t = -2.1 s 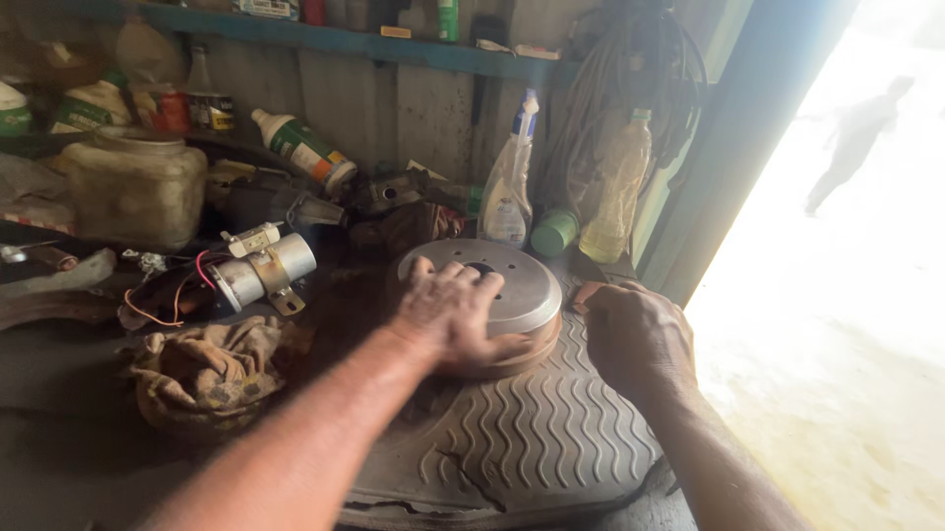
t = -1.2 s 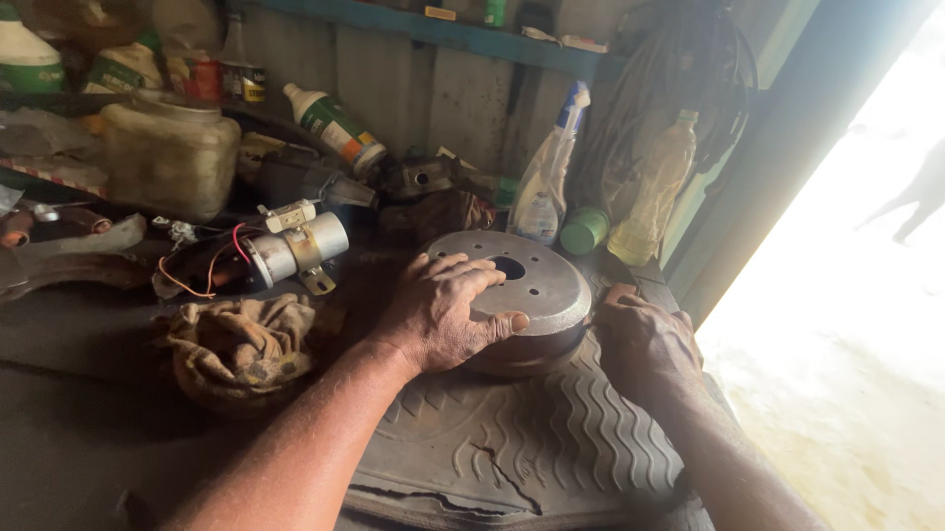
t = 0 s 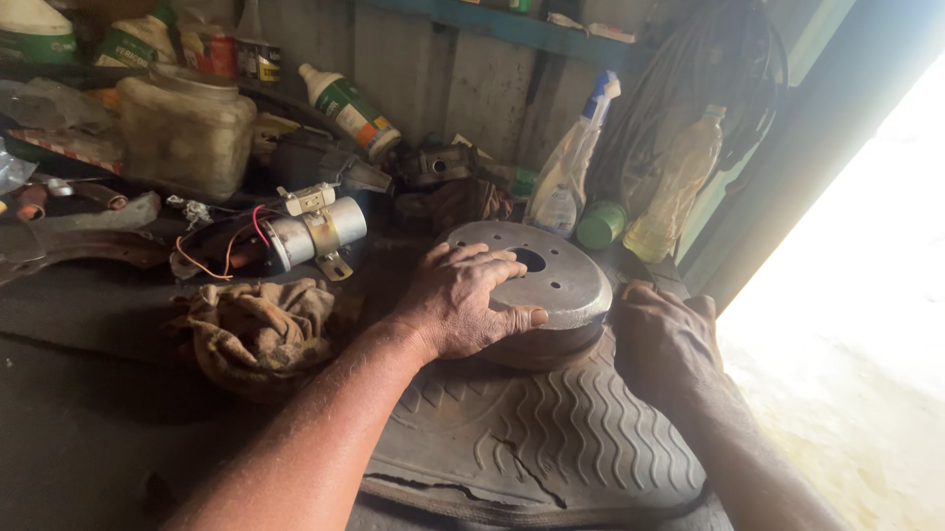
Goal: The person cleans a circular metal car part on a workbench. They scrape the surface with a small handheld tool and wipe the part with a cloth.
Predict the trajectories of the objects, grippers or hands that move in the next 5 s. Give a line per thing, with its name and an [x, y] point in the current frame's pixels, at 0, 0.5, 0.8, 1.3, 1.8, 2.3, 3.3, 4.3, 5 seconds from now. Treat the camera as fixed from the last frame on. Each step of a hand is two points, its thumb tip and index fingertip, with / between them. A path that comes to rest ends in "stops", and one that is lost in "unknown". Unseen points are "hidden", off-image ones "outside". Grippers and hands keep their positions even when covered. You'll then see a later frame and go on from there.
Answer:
round metal brake drum: [526, 292] [526, 292] [526, 291] [525, 292] [525, 292] [526, 291] [524, 292] [537, 297] [547, 290]
left hand: [542, 321]/[520, 265] [541, 321]/[519, 266] [542, 322]/[520, 266] [541, 322]/[518, 268] [540, 322]/[519, 267] [540, 321]/[518, 267] [540, 321]/[517, 266] [533, 284]/[500, 245] [570, 309]/[541, 275]
right hand: [632, 329]/[612, 325] [636, 332]/[614, 326] [631, 336]/[617, 339] [623, 343]/[616, 358] [623, 351]/[615, 360] [612, 332]/[605, 346] [612, 345]/[608, 356] [657, 328]/[657, 344] [670, 300]/[659, 301]

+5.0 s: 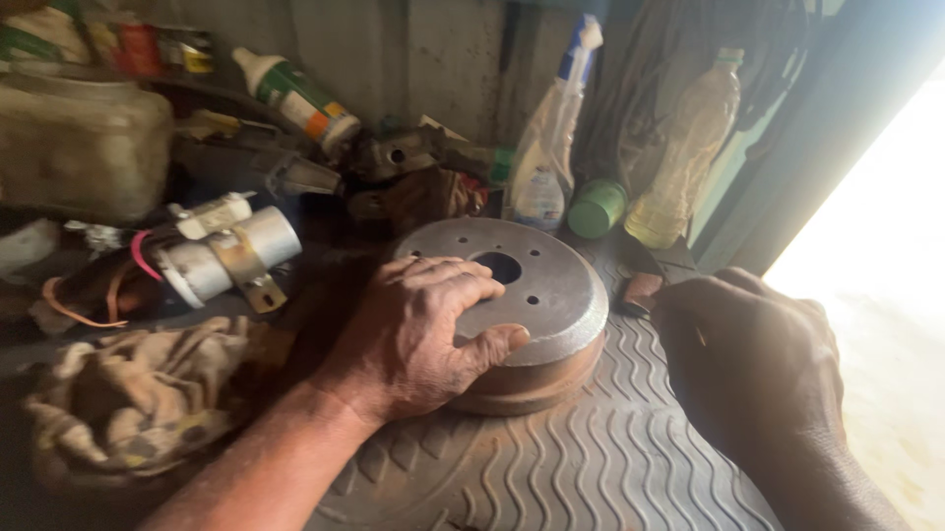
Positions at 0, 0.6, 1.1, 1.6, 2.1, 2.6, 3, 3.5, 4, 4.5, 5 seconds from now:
round metal brake drum: [499, 310] [493, 307] [480, 315] [482, 317] [483, 318] [484, 318] [484, 316] [483, 322] [483, 317] [485, 321] [508, 310]
left hand: [528, 339]/[494, 285] [508, 383]/[494, 278] [501, 379]/[486, 289] [492, 386]/[487, 290] [494, 380]/[486, 290] [499, 384]/[487, 289] [500, 381]/[489, 286] [500, 384]/[489, 295] [497, 380]/[487, 289] [495, 399]/[489, 293] [585, 384]/[521, 271]
right hand: [672, 308]/[657, 310] [627, 339]/[627, 343] [626, 385]/[605, 386] [604, 407]/[592, 408] [624, 378]/[621, 394] [599, 401]/[604, 406] [615, 390]/[638, 407] [600, 395]/[622, 430] [601, 385]/[617, 416] [645, 334]/[667, 363] [670, 345]/[671, 361]

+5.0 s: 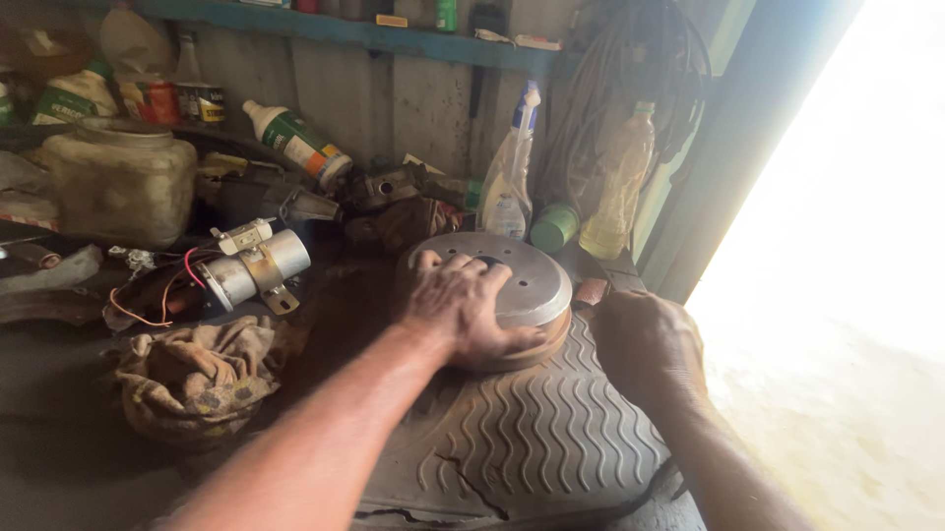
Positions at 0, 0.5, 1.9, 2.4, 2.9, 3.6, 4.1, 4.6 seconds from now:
left hand: [544, 344]/[498, 270] [449, 291]/[413, 244] [440, 282]/[412, 249] stops
right hand: [602, 314]/[606, 328] [581, 321]/[588, 339] [567, 333]/[577, 359] [566, 327]/[572, 350] [556, 339]/[568, 359] [571, 329]/[575, 350] [577, 325]/[586, 346] [594, 328]/[596, 343]

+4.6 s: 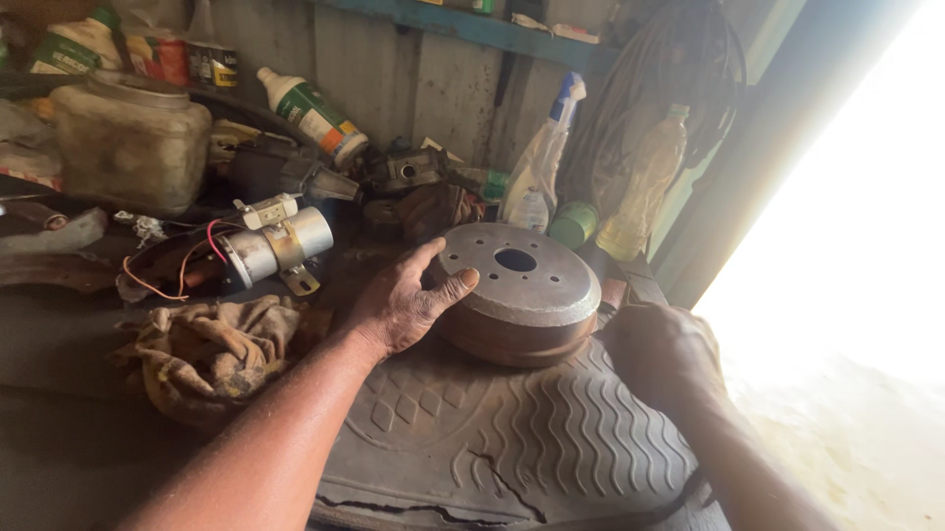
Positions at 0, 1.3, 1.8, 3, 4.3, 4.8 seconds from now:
left hand: [475, 278]/[438, 239] [473, 277]/[435, 240] [475, 279]/[437, 239] [476, 278]/[437, 239] [503, 317]/[474, 238] [521, 358]/[521, 272]
right hand: [622, 335]/[622, 350] [615, 326]/[606, 339] [600, 344]/[587, 363] [613, 335]/[614, 347] [661, 327]/[663, 348] [671, 313]/[666, 325]

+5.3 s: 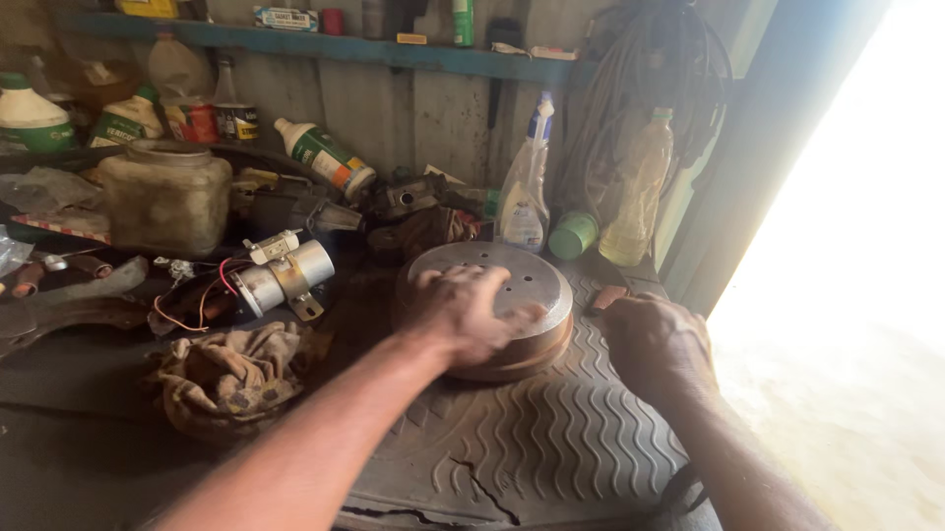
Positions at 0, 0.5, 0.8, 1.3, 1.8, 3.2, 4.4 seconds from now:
left hand: [543, 313]/[502, 272] [435, 284]/[401, 258] [433, 281]/[400, 257] stops
right hand: [613, 318]/[605, 324] [583, 329]/[577, 332] [576, 344]/[571, 357] [582, 339]/[573, 353] [574, 330]/[574, 329] [571, 359]/[570, 371] [585, 344]/[589, 368]

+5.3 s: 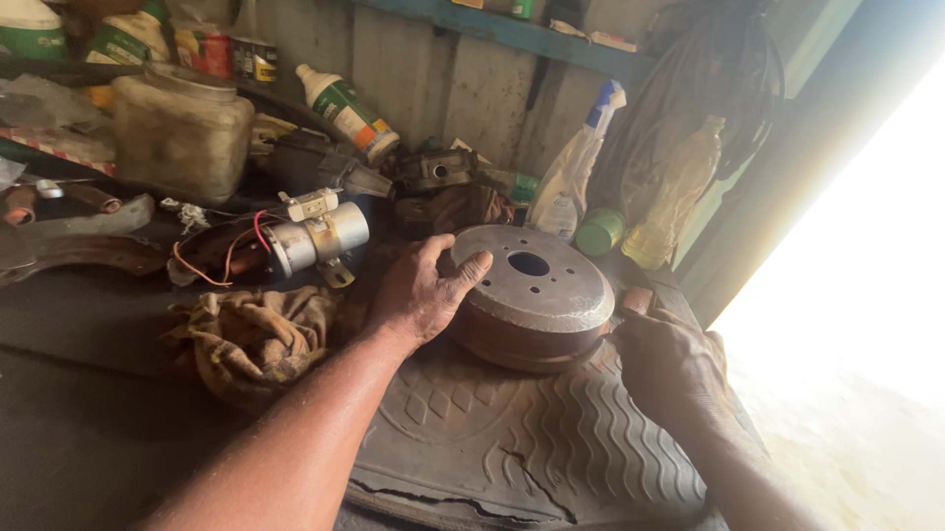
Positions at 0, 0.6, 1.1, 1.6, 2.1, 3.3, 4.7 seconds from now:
right hand: [627, 336]/[617, 337] [629, 340]/[617, 346] [620, 346]/[621, 357] [617, 335]/[622, 352] [615, 340]/[625, 345] [614, 335]/[620, 338] [617, 351]/[617, 379]

